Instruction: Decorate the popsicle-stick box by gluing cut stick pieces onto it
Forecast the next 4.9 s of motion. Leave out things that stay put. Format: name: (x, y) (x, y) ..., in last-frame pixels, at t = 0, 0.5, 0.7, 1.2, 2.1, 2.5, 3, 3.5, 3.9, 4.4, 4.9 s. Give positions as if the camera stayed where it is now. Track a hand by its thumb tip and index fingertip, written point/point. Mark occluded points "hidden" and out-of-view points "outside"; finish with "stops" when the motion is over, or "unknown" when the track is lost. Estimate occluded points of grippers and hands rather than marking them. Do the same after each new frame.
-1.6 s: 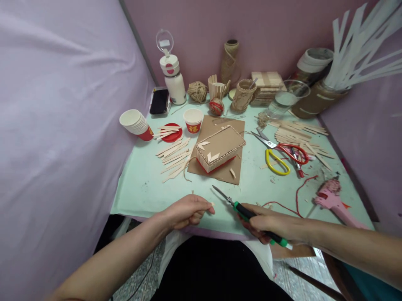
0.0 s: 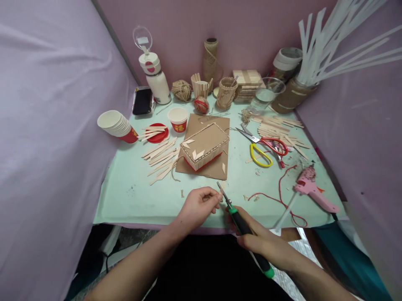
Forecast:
green-handled pruning shears: (237, 219) (238, 220) (237, 220) (237, 222) (251, 175) (245, 181) stops
cut popsicle-stick piece: (219, 196) (224, 196) (223, 197) (220, 200) (216, 187) (221, 181) (226, 147) (220, 136) (200, 128) stops
left hand: (226, 195)/(221, 202) (227, 196)/(225, 203) (226, 198)/(224, 204) (226, 203)/(221, 208) (222, 188)/(218, 188) (232, 189)/(229, 191) (192, 166)/(180, 127) (201, 171)/(188, 145) (187, 132)/(190, 129) (190, 140)/(195, 130) (191, 141)/(197, 131)
right hand: (239, 238)/(226, 207) (239, 234)/(231, 225) (238, 234)/(233, 229) (237, 236)/(232, 230) (243, 177)/(253, 163) (226, 181)/(222, 183) (231, 149)/(226, 152) (224, 135)/(221, 140) (205, 126)/(200, 130) (206, 132)/(202, 130) (204, 131)/(198, 129)

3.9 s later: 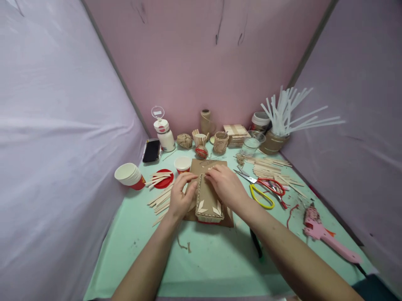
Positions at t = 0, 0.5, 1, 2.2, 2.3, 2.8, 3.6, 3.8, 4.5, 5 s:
cut popsicle-stick piece: (230, 211) (230, 211) (230, 211) (230, 211) (230, 211) (228, 209) (223, 184) (210, 182) (206, 174) (202, 185)
left hand: (194, 182)/(197, 178) (197, 187)/(201, 178) (198, 189)/(203, 179) (199, 188)/(203, 178) (199, 187)/(203, 178) (200, 188)/(203, 179) (196, 185)/(198, 179) (206, 187)/(208, 183) (201, 176)/(199, 178) (194, 179)/(196, 180)
right hand: (209, 175)/(205, 178) (211, 180)/(207, 177) (209, 179)/(203, 177) (229, 177)/(222, 175) (235, 190)/(231, 190) (232, 210)/(230, 212) (227, 183)/(222, 183) (210, 183)/(208, 180) (212, 175)/(209, 177) (206, 186)/(206, 185)

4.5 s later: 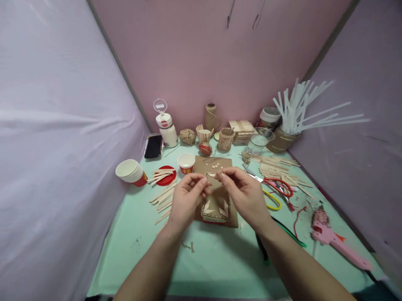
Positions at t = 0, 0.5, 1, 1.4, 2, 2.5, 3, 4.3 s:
cut popsicle-stick piece: (214, 176) (208, 185) (209, 182) (208, 179) (209, 179) (209, 177) (210, 177) (212, 176)
left hand: (208, 177)/(205, 178) (199, 179)/(201, 179) (204, 185)/(205, 172) (206, 186)/(209, 174) (211, 198)/(213, 180) (210, 197)/(213, 178) (210, 197)/(213, 178) (213, 199)/(216, 178)
right hand: (220, 176)/(217, 178) (212, 187)/(212, 185) (216, 202)/(210, 189) (212, 198)/(207, 183) (219, 188)/(212, 177) stops

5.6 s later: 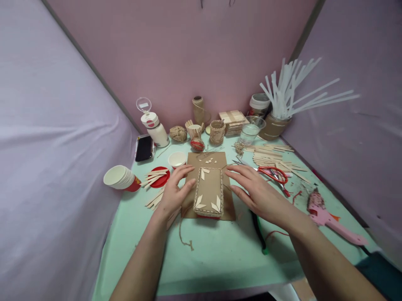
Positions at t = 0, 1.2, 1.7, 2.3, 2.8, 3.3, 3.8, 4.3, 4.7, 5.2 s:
cut popsicle-stick piece: (202, 176) (202, 175) (203, 175) (203, 173) (203, 195) (202, 217) (201, 241) (205, 256) stops
cut popsicle-stick piece: hidden hidden (241, 219) (242, 210) (243, 203) (235, 186) (228, 180) (215, 189) (200, 181) (203, 176)
left hand: (194, 178)/(195, 169) (203, 176)/(201, 171) (204, 177)/(203, 172) (204, 176)/(199, 176) (204, 175)/(199, 176) (200, 173)/(196, 180) (196, 241)/(196, 253) (216, 187)/(211, 186) (202, 177)/(197, 173) (200, 171)/(202, 167)
right hand: (232, 185)/(222, 174) (212, 169)/(210, 171) (245, 201)/(241, 202) (247, 208)/(247, 215) (246, 200)/(249, 204) (238, 186)/(238, 185) (230, 183)/(230, 179) (218, 190)/(221, 189) (213, 183)/(202, 176) (218, 183)/(206, 174)

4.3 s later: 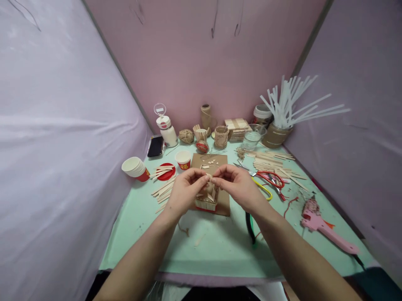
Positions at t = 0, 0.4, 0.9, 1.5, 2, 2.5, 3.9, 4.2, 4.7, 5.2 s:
cut popsicle-stick piece: (205, 167) (204, 167) (207, 167) (207, 167) (206, 167) (206, 166) (206, 166) (208, 164) (221, 228) (216, 234)
cut popsicle-stick piece: (209, 176) (199, 172) (203, 171) (204, 168) (203, 168) (203, 168) (203, 168) (203, 167) (205, 168) hidden
left hand: (210, 175)/(207, 176) (200, 169)/(197, 166) (201, 166)/(203, 164) (207, 181)/(207, 171) (203, 180)/(204, 172) (204, 180)/(204, 171) (201, 169)/(206, 170) (202, 169)/(206, 170) (205, 168)/(205, 168) (205, 166)/(201, 171)
right hand: (211, 177)/(214, 178) (210, 176)/(202, 170) (214, 176)/(206, 169) (213, 176)/(208, 169) (212, 177)/(207, 169) (211, 177)/(206, 168) (210, 166)/(211, 170) (211, 163)/(211, 167) (231, 227)/(228, 234) (255, 228)/(254, 227)

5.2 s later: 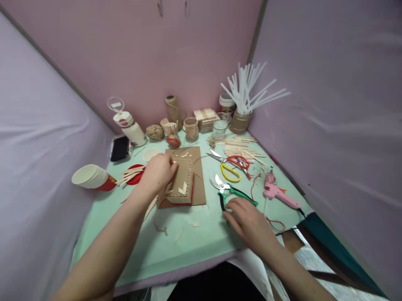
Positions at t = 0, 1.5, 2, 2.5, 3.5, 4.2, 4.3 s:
pink hot glue gun: (275, 192) hidden (223, 172) (205, 159) (190, 153) (199, 161) (201, 161)
cut popsicle-stick piece: hidden hidden hidden (167, 161) (164, 163) (159, 164) (157, 164)
left hand: (174, 162)/(171, 168) (175, 165)/(171, 163) (174, 165)/(173, 167) (170, 162)/(168, 167) (164, 165)/(163, 164) (160, 166)/(161, 169) (158, 166)/(158, 170)

